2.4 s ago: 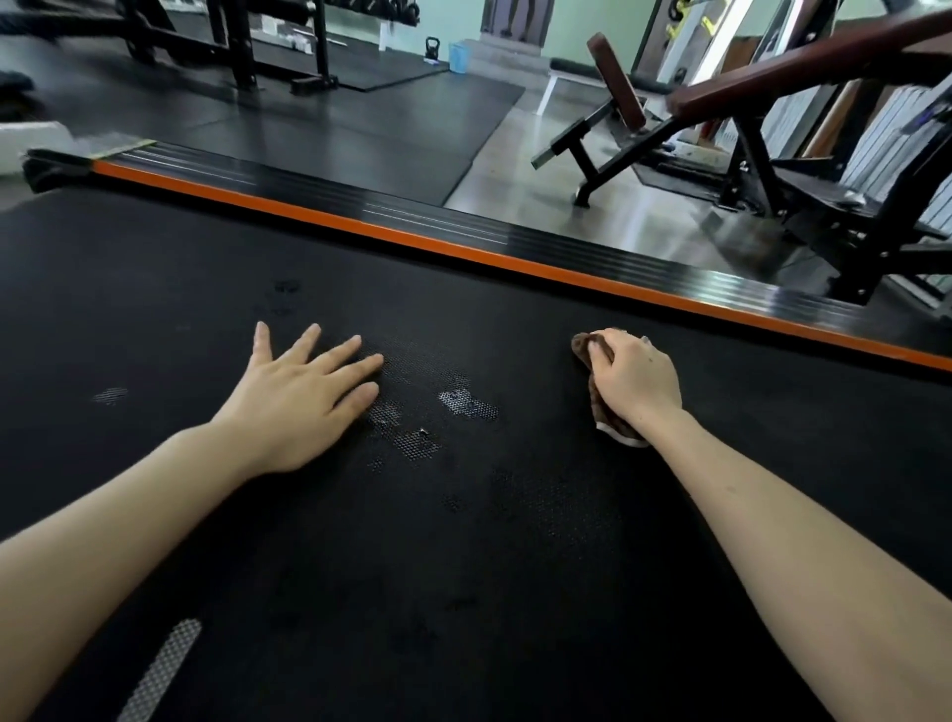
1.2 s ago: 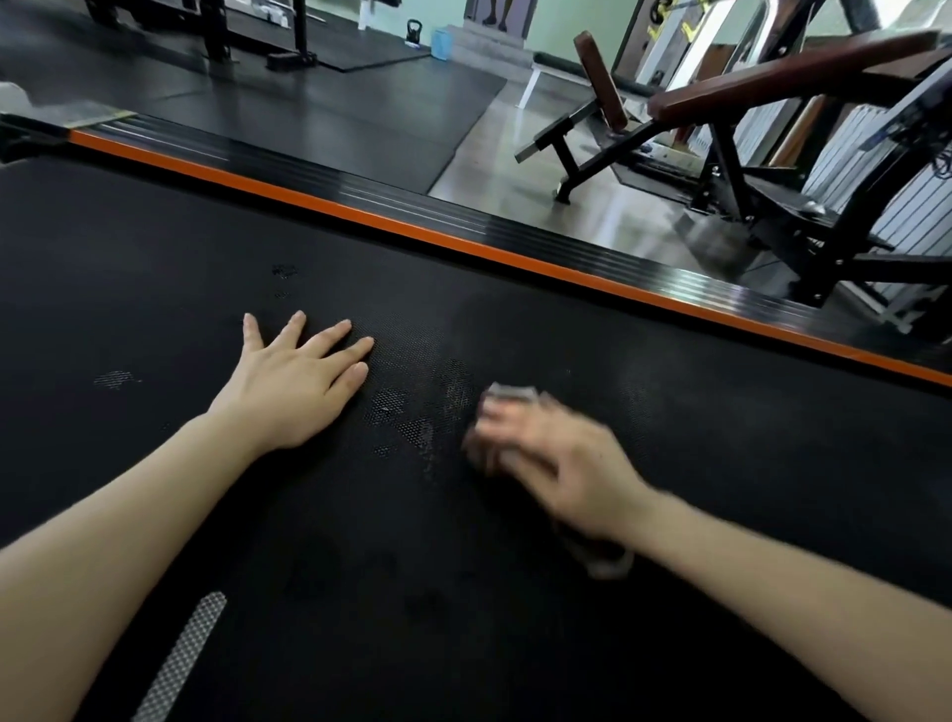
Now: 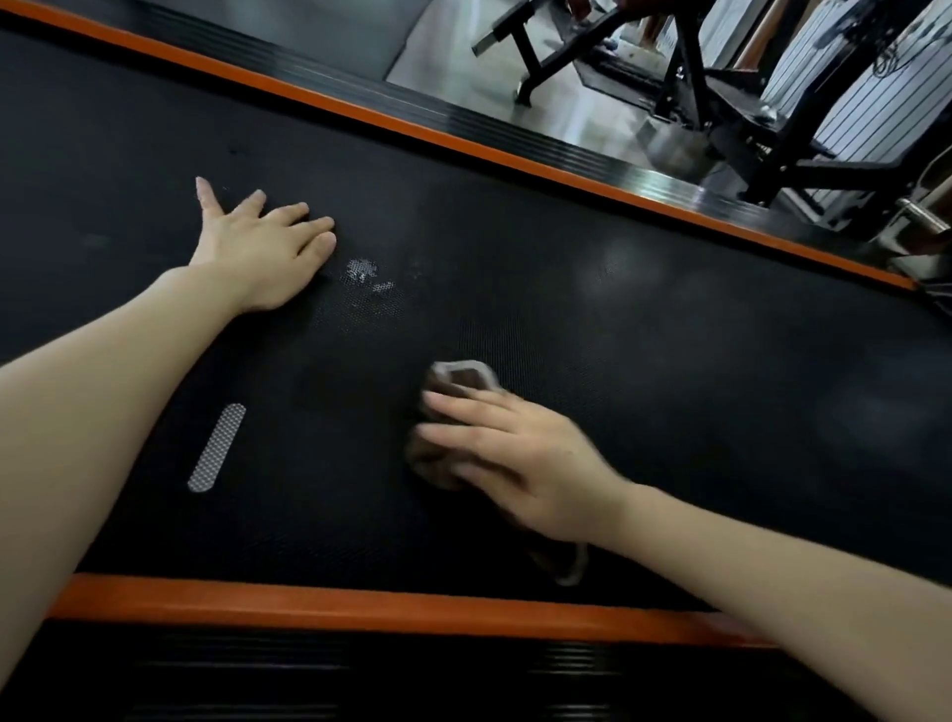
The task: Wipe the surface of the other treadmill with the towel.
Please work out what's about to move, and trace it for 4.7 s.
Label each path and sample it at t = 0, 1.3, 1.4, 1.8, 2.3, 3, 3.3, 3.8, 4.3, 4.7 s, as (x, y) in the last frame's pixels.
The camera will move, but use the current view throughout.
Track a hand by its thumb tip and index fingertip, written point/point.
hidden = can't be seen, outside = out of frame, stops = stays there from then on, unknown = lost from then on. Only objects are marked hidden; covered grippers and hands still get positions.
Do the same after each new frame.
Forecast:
brown towel with white trim: (464, 439) (501, 445) (424, 448) (442, 363) (322, 393) (362, 331) (379, 275) (385, 240) (493, 214) (398, 178)
left hand: (332, 235)/(328, 213) (332, 324)/(329, 281) (333, 324)/(328, 280) (290, 275)/(289, 257) (213, 232)/(222, 201) (212, 234)/(222, 200) (212, 236)/(222, 223) stops
right hand: (459, 456)/(433, 425) (494, 475)/(462, 442) (419, 488)/(388, 460) (411, 330)/(413, 319) (297, 372)/(295, 347) (327, 294)/(352, 282) (351, 246)/(369, 228) (359, 209)/(373, 200) (489, 175)/(502, 184) (380, 135)/(397, 150)

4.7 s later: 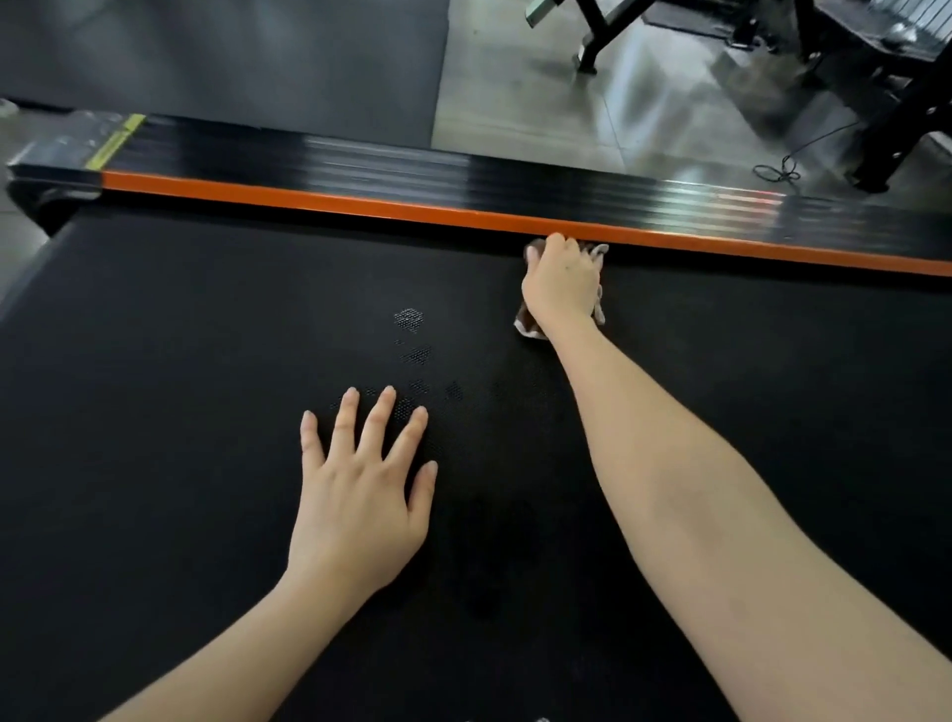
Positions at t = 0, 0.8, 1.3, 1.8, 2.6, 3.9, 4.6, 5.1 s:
brown towel with white trim: (550, 289) (548, 465) (689, 647) (576, 639) (392, 599) (493, 465) (453, 321) (388, 299)
left hand: (428, 464)/(410, 421) (425, 457)/(414, 408) (422, 453)/(411, 404) (280, 533)/(274, 468) (264, 543)/(257, 477) (269, 519)/(259, 464) (306, 360)/(302, 315) (305, 360)/(305, 314)
right hand: (530, 248)/(544, 255) (521, 450)/(518, 423) (673, 629)/(663, 569) (548, 678)/(540, 614) (332, 622)/(342, 563) (468, 435)/(468, 406) (432, 286)/(439, 269) (364, 275)/(361, 255)

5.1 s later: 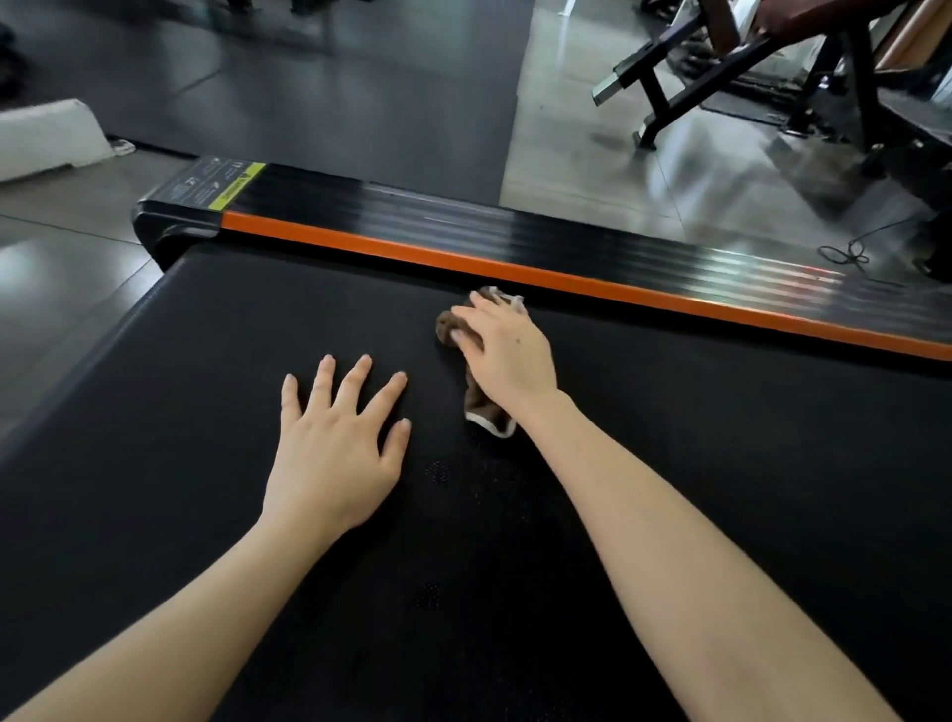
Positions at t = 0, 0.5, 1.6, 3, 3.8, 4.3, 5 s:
brown towel with white trim: (479, 357) (654, 373) (556, 485) outside outside (366, 597) (384, 582)
left hand: (406, 418)/(400, 367) (404, 418)/(394, 380) (388, 409)/(393, 363) (371, 660)/(390, 570) (198, 611)/(262, 554) (156, 567)/(204, 486) (102, 503)/(138, 433)
right hand: (459, 331)/(456, 310) (652, 332)/(655, 315) (527, 444)/(518, 413) outside outside (328, 533)/(353, 491) (355, 506)/(382, 468)

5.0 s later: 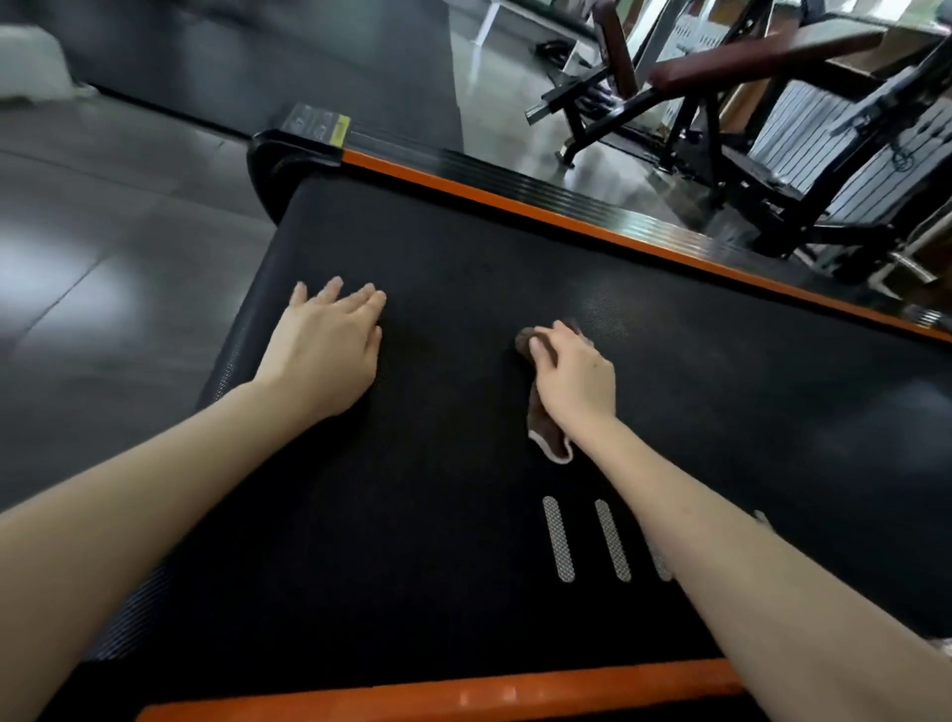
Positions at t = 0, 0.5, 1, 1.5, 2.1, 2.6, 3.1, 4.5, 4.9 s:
brown towel with white trim: (547, 390) (540, 322) (505, 328) (470, 328) (482, 253) (442, 310) (447, 285) (378, 492) (371, 483)
left hand: (376, 324)/(376, 286) (381, 290)/(375, 258) (394, 270)/(386, 240) (395, 268)/(378, 242) (388, 281)/(378, 263) (395, 262)/(376, 241) (386, 270)/(377, 240) (240, 357)/(228, 369) (230, 353)/(216, 369)
right hand: (535, 335)/(535, 320) (538, 287)/(532, 277) (483, 295)/(481, 283) (450, 311)/(439, 296) (480, 214)/(487, 228) (418, 286)/(412, 276) (432, 260)/(427, 245) (352, 482)/(322, 471) (328, 517)/(311, 459)

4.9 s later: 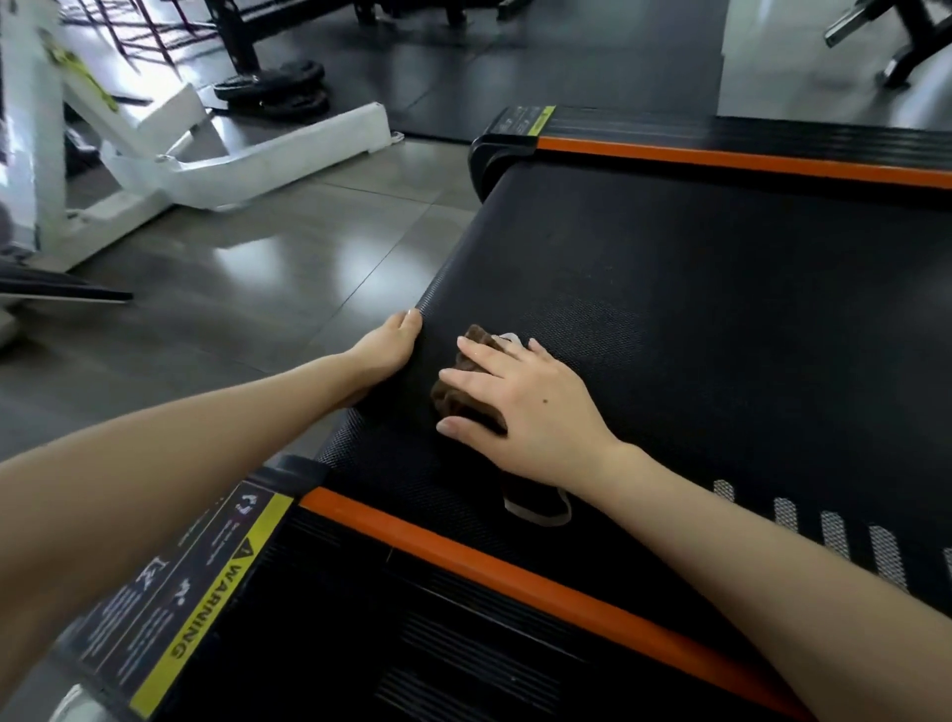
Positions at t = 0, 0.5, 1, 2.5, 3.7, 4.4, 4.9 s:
brown towel with white trim: (483, 409) (492, 354) (468, 332) (477, 250) (382, 437) (438, 324) (506, 214)
left hand: (414, 306)/(414, 321) (427, 323)/(431, 326) (432, 314)/(446, 281) (416, 266)/(430, 272) (394, 409)/(471, 387) (445, 313)/(456, 288) (509, 195)/(508, 187)
right hand: (439, 420)/(448, 384) (453, 335)/(456, 313) (446, 320)/(454, 295) (452, 229)/(454, 225) (547, 401)/(544, 372) (477, 429)/(486, 378) (488, 437)/(501, 383)

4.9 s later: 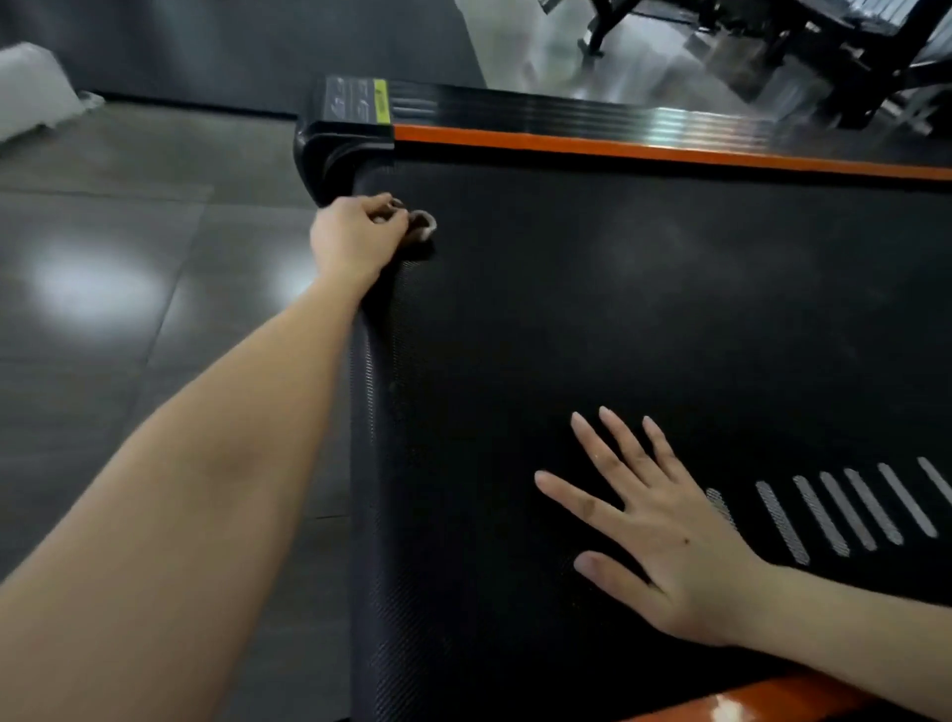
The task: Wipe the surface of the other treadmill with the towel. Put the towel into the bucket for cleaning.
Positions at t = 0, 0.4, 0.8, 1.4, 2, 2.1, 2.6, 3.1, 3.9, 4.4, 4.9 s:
brown towel with white trim: (399, 231) (393, 315) (375, 522) (230, 449) hidden hidden hidden hidden hidden hidden hidden
left hand: (403, 209)/(389, 195) (406, 296)/(394, 260) (420, 497)/(406, 414) (265, 378)/(243, 355) unknown
right hand: (566, 543)/(535, 466) (573, 542)/(543, 456) (585, 559)/(538, 462) (447, 539)/(419, 473) unknown

